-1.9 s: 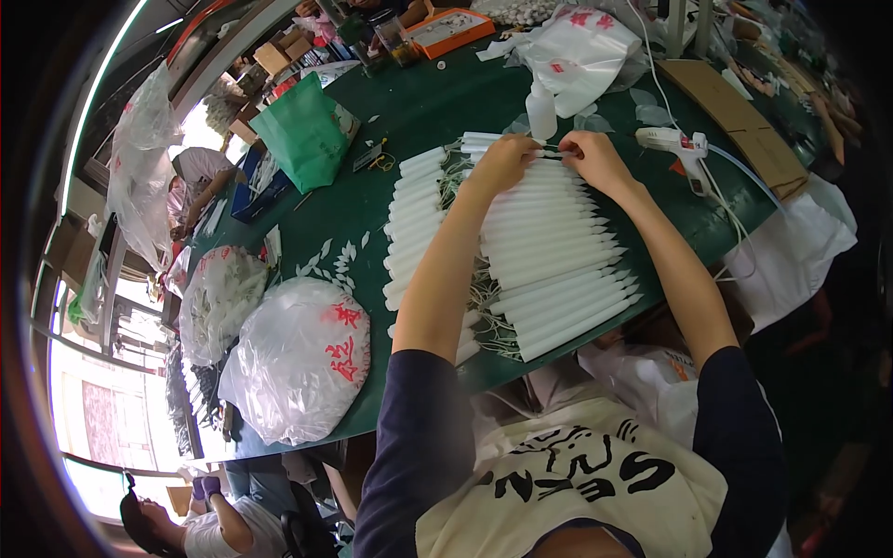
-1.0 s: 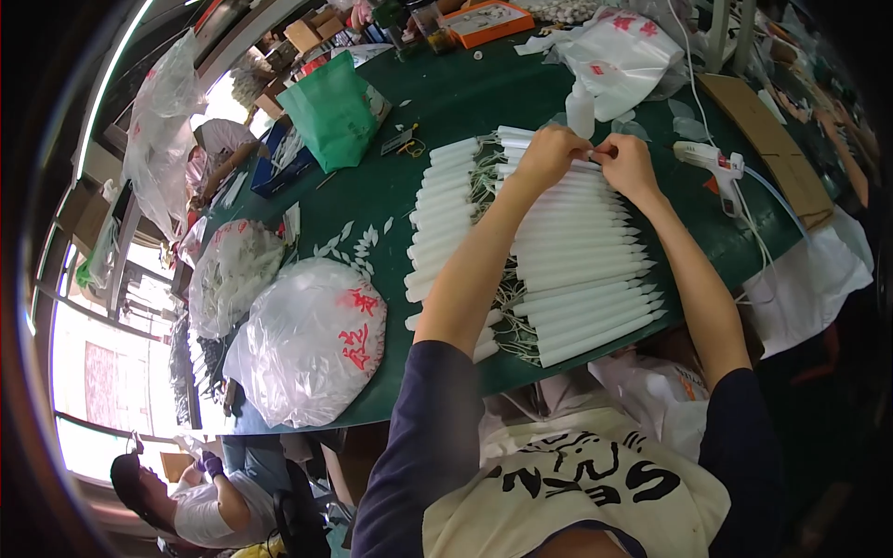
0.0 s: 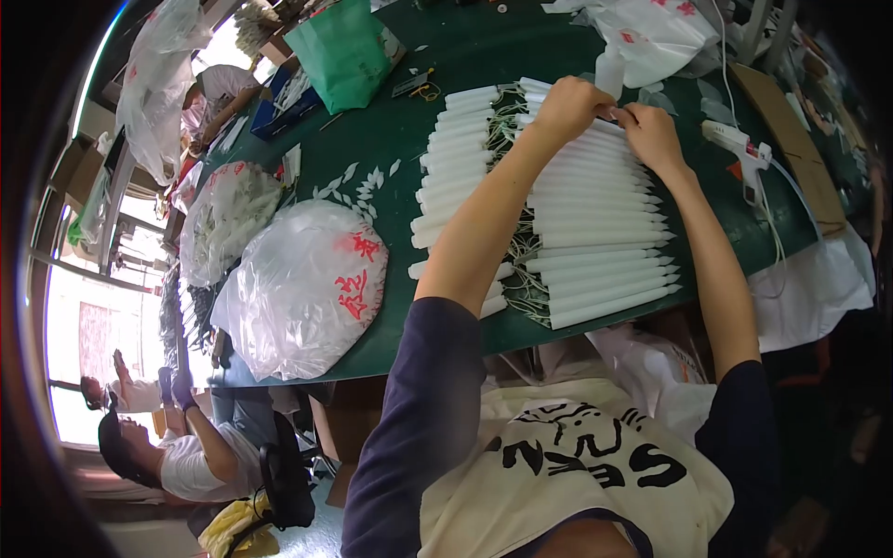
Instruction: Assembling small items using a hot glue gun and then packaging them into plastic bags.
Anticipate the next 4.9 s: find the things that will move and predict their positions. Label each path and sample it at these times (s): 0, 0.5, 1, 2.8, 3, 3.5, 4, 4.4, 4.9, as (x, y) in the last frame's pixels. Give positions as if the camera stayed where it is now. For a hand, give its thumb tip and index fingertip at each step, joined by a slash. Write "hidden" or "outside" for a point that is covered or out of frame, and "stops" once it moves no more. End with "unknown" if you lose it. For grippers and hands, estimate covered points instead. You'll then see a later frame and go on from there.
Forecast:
white squeeze bottle: (610, 73) (610, 73) (610, 73) (610, 73) (610, 73) (610, 73) (610, 73) (601, 75) (575, 47)
left hand: (611, 112)/(611, 108) (608, 121)/(610, 110) (609, 119)/(611, 113) (590, 116)/(597, 111) (591, 111)/(597, 108) (603, 113)/(605, 113) (605, 96)/(580, 85) (607, 88)/(578, 67) (579, 56)/(552, 36)
right hand: (615, 108)/(622, 117) (618, 117)/(628, 119) (612, 108)/(613, 131) (715, 161)/(728, 164) (731, 171)/(755, 179) (727, 175)/(752, 172) (725, 162)/(738, 166) stops

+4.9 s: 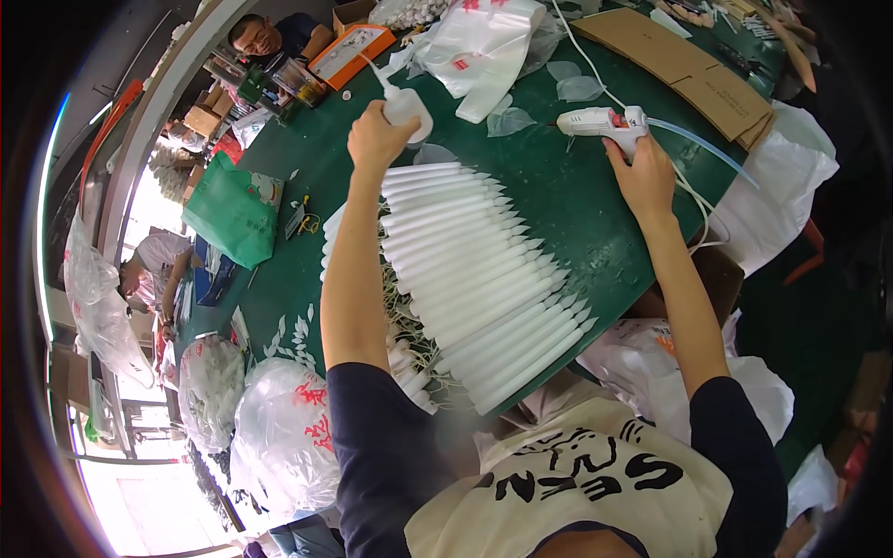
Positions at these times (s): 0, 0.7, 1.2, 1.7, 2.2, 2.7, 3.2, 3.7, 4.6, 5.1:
white hot glue gun: (611, 124) (616, 126) (614, 125) (611, 124) (609, 127) (614, 119) (593, 132) (605, 137) (569, 137) (572, 139)
white squeeze bottle: (407, 113) (376, 129) stops
left hand: (418, 118)/(388, 110) (383, 132)/(359, 128) (384, 125)/(369, 124) (457, 161)/(462, 159) (459, 153)/(462, 151) (476, 136)/(469, 134) (466, 166)/(467, 160) (438, 171)/(451, 162) (473, 153)/(472, 152) (474, 150)/(469, 146)
right hand: (609, 138)/(629, 131) (611, 140)/(631, 136) (609, 139)/(630, 135) (609, 138)/(628, 134) (609, 142)/(627, 133) (605, 140)/(620, 130) (588, 152)/(606, 145) (601, 156)/(619, 148) (566, 157)/(592, 144) (569, 159)/(595, 147)

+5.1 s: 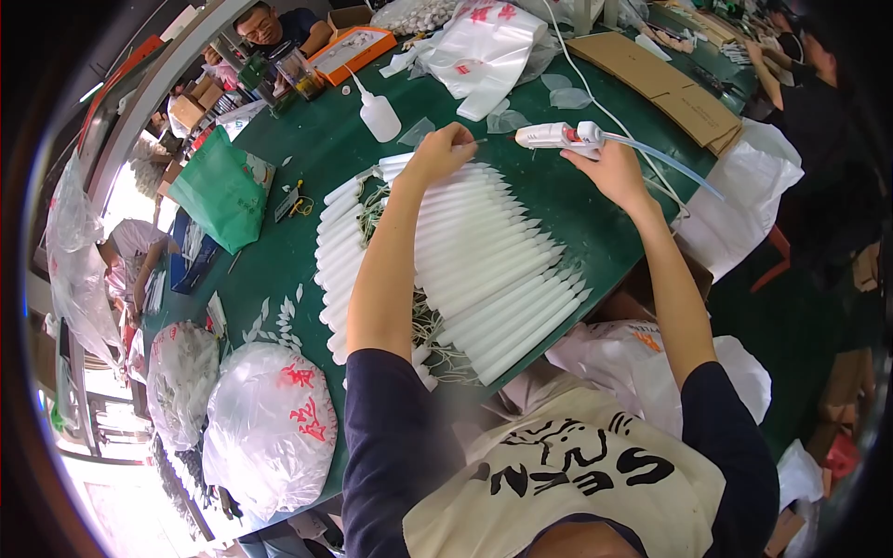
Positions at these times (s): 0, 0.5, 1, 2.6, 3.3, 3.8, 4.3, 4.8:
white hot glue gun: (567, 137) (561, 135) (535, 138) (530, 138) (531, 138) (529, 140) (562, 131) (603, 130)
right hand: (564, 153)/(586, 146) (556, 147)/(574, 136) (530, 152)/(557, 139) (525, 153)/(551, 133) (527, 152)/(552, 135) (525, 155)/(551, 137) (557, 148)/(580, 137) (596, 145)/(613, 136)

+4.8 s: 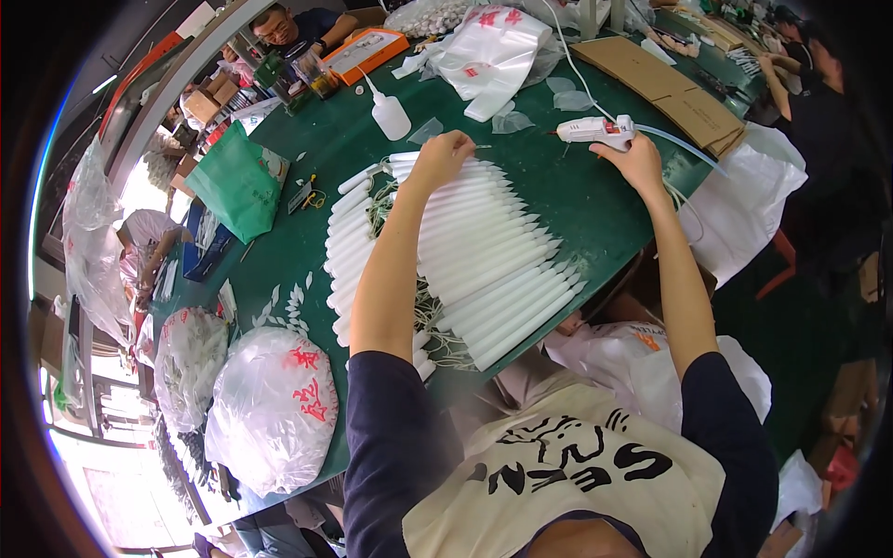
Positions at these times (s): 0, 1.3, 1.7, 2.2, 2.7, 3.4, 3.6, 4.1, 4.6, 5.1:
flame-shaped plastic tip: (308, 280) (308, 280) (308, 280) (380, 204) (478, 120) (488, 143) (485, 143) (481, 147) (476, 156) (468, 159)
left hand: (471, 144)/(468, 146) (482, 134)/(481, 136) (482, 145)/(479, 143) (483, 150)/(479, 150) (467, 148)/(464, 149) (460, 150)/(459, 149) (459, 151)/(458, 150) (460, 152)/(457, 151) (462, 158)/(460, 153) (447, 168)/(450, 159)
right hand: (597, 146)/(614, 137) (327, 248)/(323, 242) (319, 273)/(310, 274) (314, 255)/(304, 258) (477, 122)/(478, 110) (491, 143)/(492, 136) (490, 142)/(491, 137) (484, 145)/(486, 140) (480, 156)/(479, 147) (480, 158)/(481, 148)

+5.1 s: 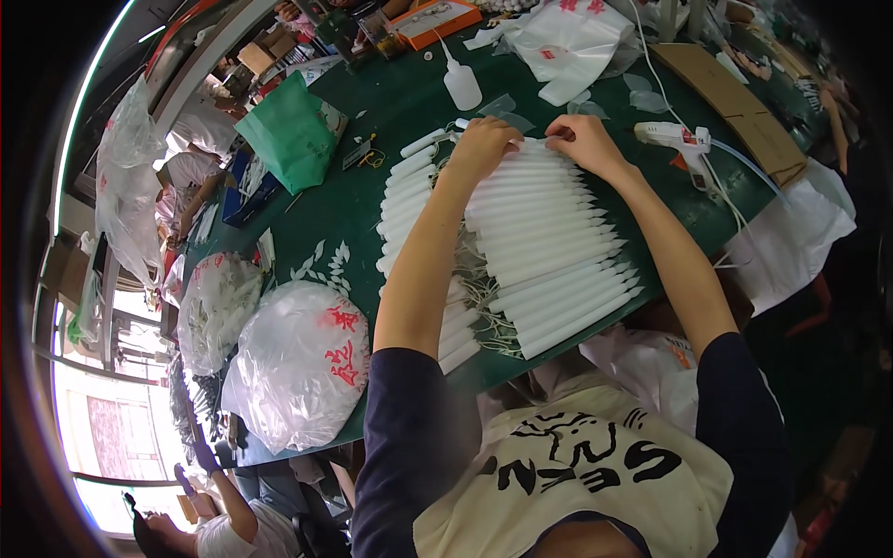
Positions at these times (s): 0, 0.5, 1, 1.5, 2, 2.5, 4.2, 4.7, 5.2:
flame-shaped plastic tip: (539, 141) (536, 131) (539, 128) (536, 125) (535, 127) (539, 128) (546, 127) (539, 123) (540, 134)
left hand: (514, 147)/(518, 138) (527, 135)/(530, 128) (532, 130)/(531, 125) (528, 129)/(528, 127) (530, 132)/(527, 129) (533, 132)/(528, 131) (531, 129)/(529, 123) (518, 124)/(523, 117) (514, 114)/(510, 99)
right hand: (550, 142)/(552, 132) (541, 134)/(547, 128) (544, 126)/(548, 123) (544, 126)/(547, 121) (538, 125)/(549, 136) (542, 127)/(553, 129) (560, 114)/(566, 146) (584, 156)/(593, 176) (580, 170)/(590, 182)

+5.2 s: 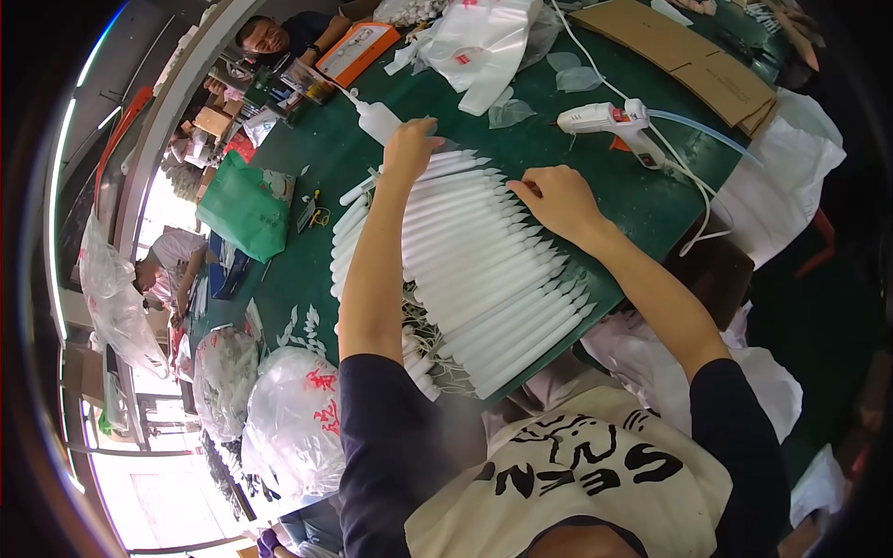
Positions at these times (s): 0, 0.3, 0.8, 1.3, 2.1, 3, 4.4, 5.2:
clear plastic scraps: (431, 130) (428, 136) (460, 122) (513, 111) (491, 114) (559, 78) hidden hidden
left hand: (442, 137)/(436, 121) (442, 143)/(422, 125) (457, 117)/(456, 111) (515, 111)/(505, 96) (487, 113)/(489, 109) (575, 89)/(552, 69) (532, 481)/(506, 514) (525, 431)/(518, 435)
right hand: (512, 185)/(530, 192) (511, 195)/(529, 203) (509, 196)/(528, 202) (503, 203)/(521, 210) (497, 209)/(512, 211) (499, 211)/(514, 213) (523, 364)/(480, 387) (554, 334)/(550, 340)

